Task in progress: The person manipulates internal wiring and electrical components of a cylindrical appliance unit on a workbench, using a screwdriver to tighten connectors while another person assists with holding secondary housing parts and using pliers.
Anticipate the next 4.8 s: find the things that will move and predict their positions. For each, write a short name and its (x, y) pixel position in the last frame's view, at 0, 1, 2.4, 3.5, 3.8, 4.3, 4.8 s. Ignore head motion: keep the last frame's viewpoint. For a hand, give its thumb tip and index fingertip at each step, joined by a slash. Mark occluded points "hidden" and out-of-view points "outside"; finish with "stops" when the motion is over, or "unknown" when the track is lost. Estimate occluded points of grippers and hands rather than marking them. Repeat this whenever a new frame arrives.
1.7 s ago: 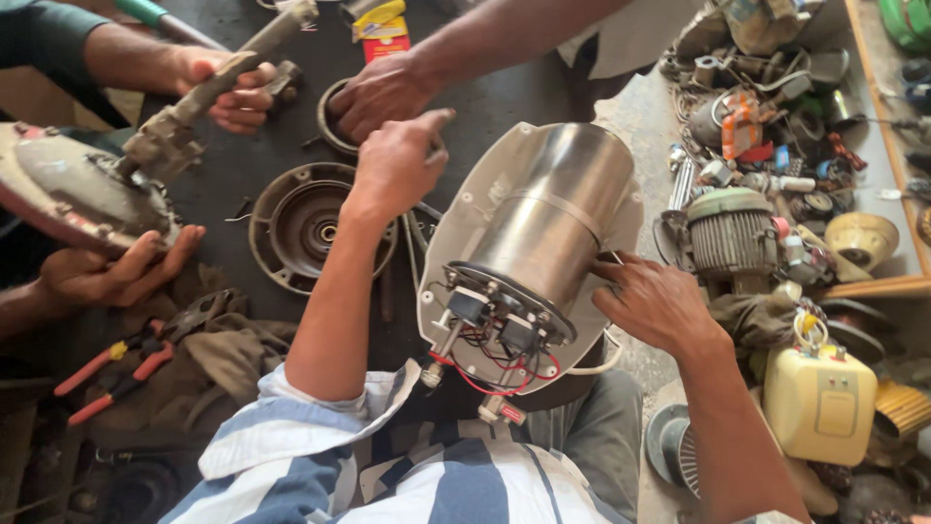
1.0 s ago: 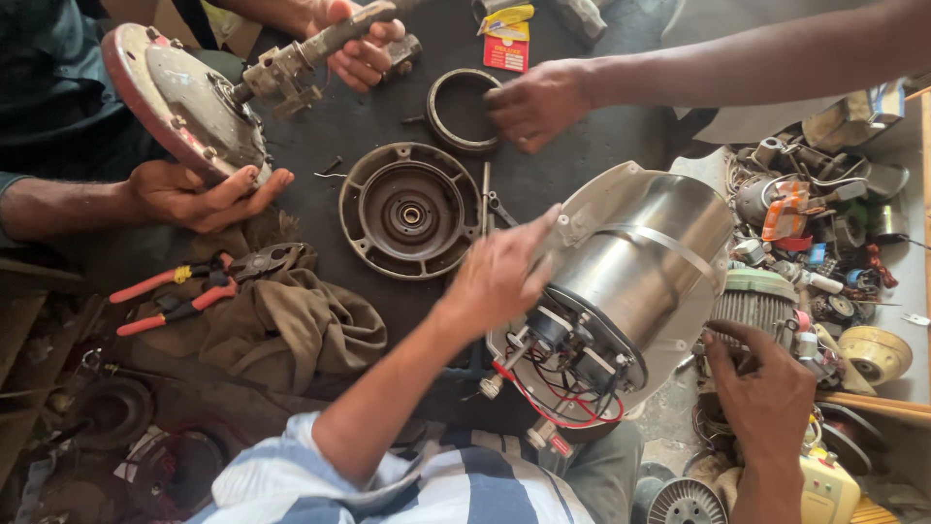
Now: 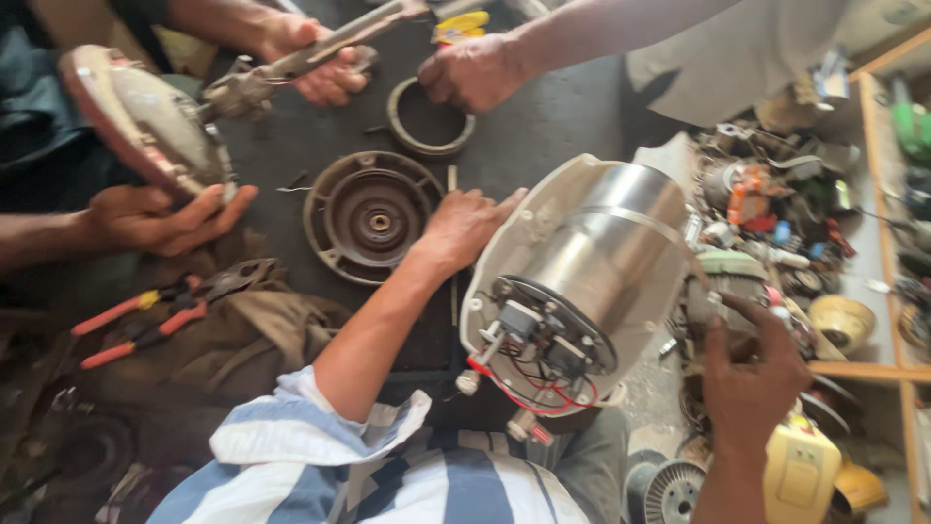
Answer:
thin metal tank strap: (640, 220) hidden (681, 290) (677, 289) (677, 291) stops
left hand: (496, 219)/(521, 186) (696, 310)/(742, 175) (675, 286)/(748, 255) (677, 289)/(747, 256) (677, 290)/(747, 257) (674, 290)/(746, 255) (668, 287)/(740, 256)
right hand: (716, 321)/(731, 302) (684, 308)/(711, 280) (686, 304)/(694, 289) (687, 308)/(690, 294) (685, 309)/(687, 294) (682, 311)/(684, 295) (674, 313)/(677, 299)

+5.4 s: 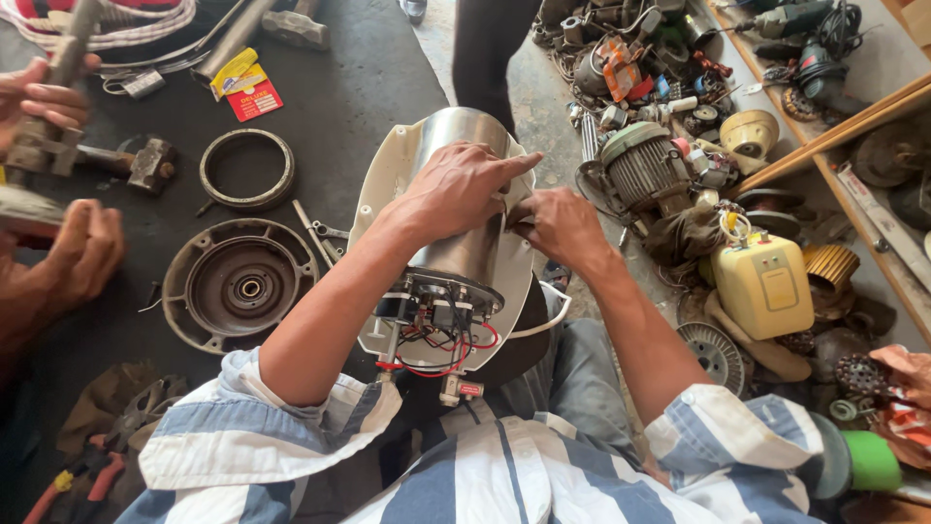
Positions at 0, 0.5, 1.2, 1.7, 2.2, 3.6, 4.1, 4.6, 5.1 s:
small yellow-handled screwdriver: hidden hidden hidden hidden hidden hidden (565, 229) (531, 236) (528, 236)
thin metal tank strap: (503, 208) (513, 195) (516, 193) (515, 193) hidden hidden hidden hidden hidden
left hand: (494, 204)/(538, 151) (488, 207)/(536, 160) (487, 204)/(536, 164) (490, 204)/(533, 173) (494, 215)/(530, 189) (508, 221)/(560, 169) (493, 229)/(552, 169) stops
right hand: (518, 229)/(514, 220) (530, 227)/(512, 222) (529, 227)/(505, 223) (528, 226)/(508, 221) (494, 243)/(519, 211) (546, 230)/(551, 194) (573, 241)/(554, 216) (539, 242)/(535, 228) (532, 242)/(534, 229)

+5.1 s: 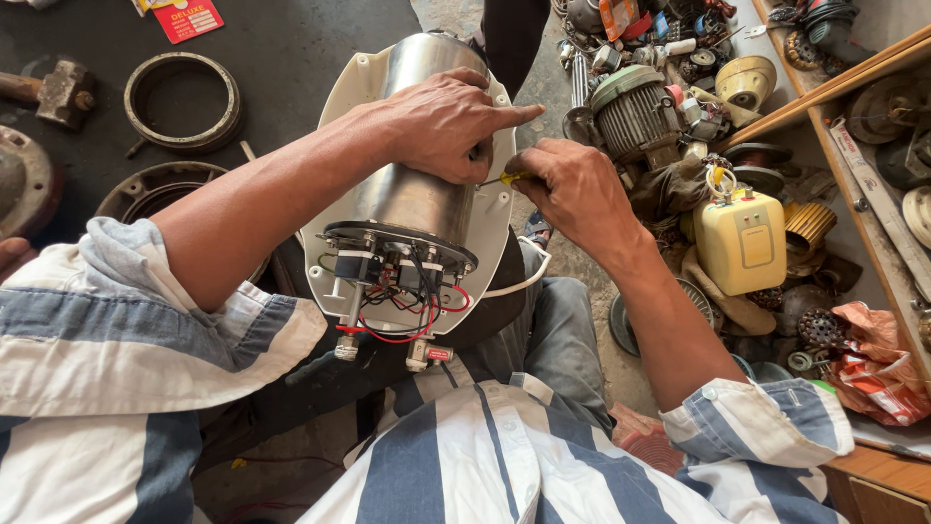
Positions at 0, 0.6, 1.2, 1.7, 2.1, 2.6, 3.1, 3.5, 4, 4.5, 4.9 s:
left hand: (464, 167)/(535, 103) (470, 166)/(539, 104) (474, 173)/(540, 108) (474, 175)/(538, 107) (472, 170)/(535, 100) (487, 161)/(536, 90) (495, 154)/(535, 82) (490, 155)/(535, 84) (487, 155)/(538, 79) (484, 156)/(533, 80) (482, 148)/(533, 68)
right hand: (513, 185)/(516, 170) (513, 188)/(518, 171) (508, 173)/(527, 150) (501, 168)/(518, 153) (500, 166)/(519, 151) (509, 159)/(516, 142) (514, 156)/(512, 124) (514, 157)/(514, 121) (506, 157)/(509, 123) (513, 157)/(513, 121) (509, 164)/(512, 122)

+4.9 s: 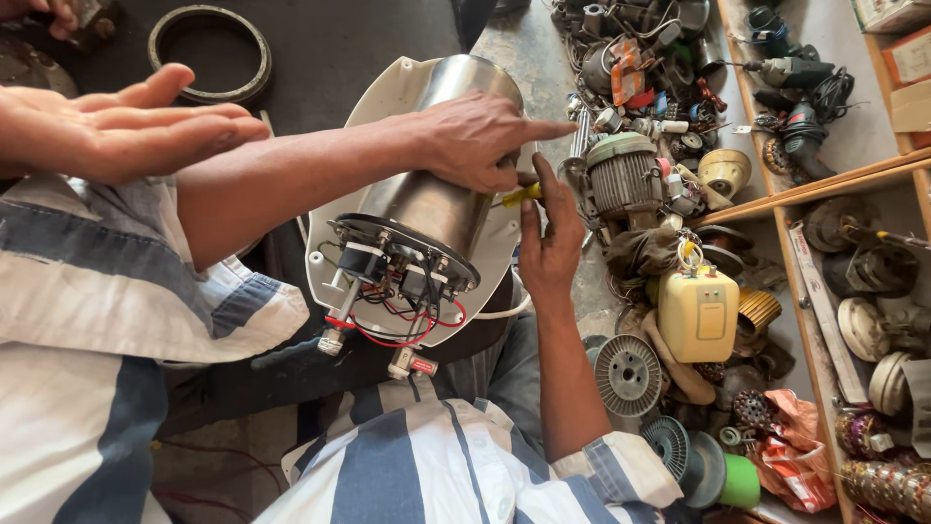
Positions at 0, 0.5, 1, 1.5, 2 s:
left hand: (501, 174)/(564, 115) (501, 136)/(547, 98) (492, 135)/(545, 95) (490, 137)/(541, 99) (489, 133)/(537, 98)
right hand: (523, 195)/(536, 158) (507, 183)/(519, 146) stops

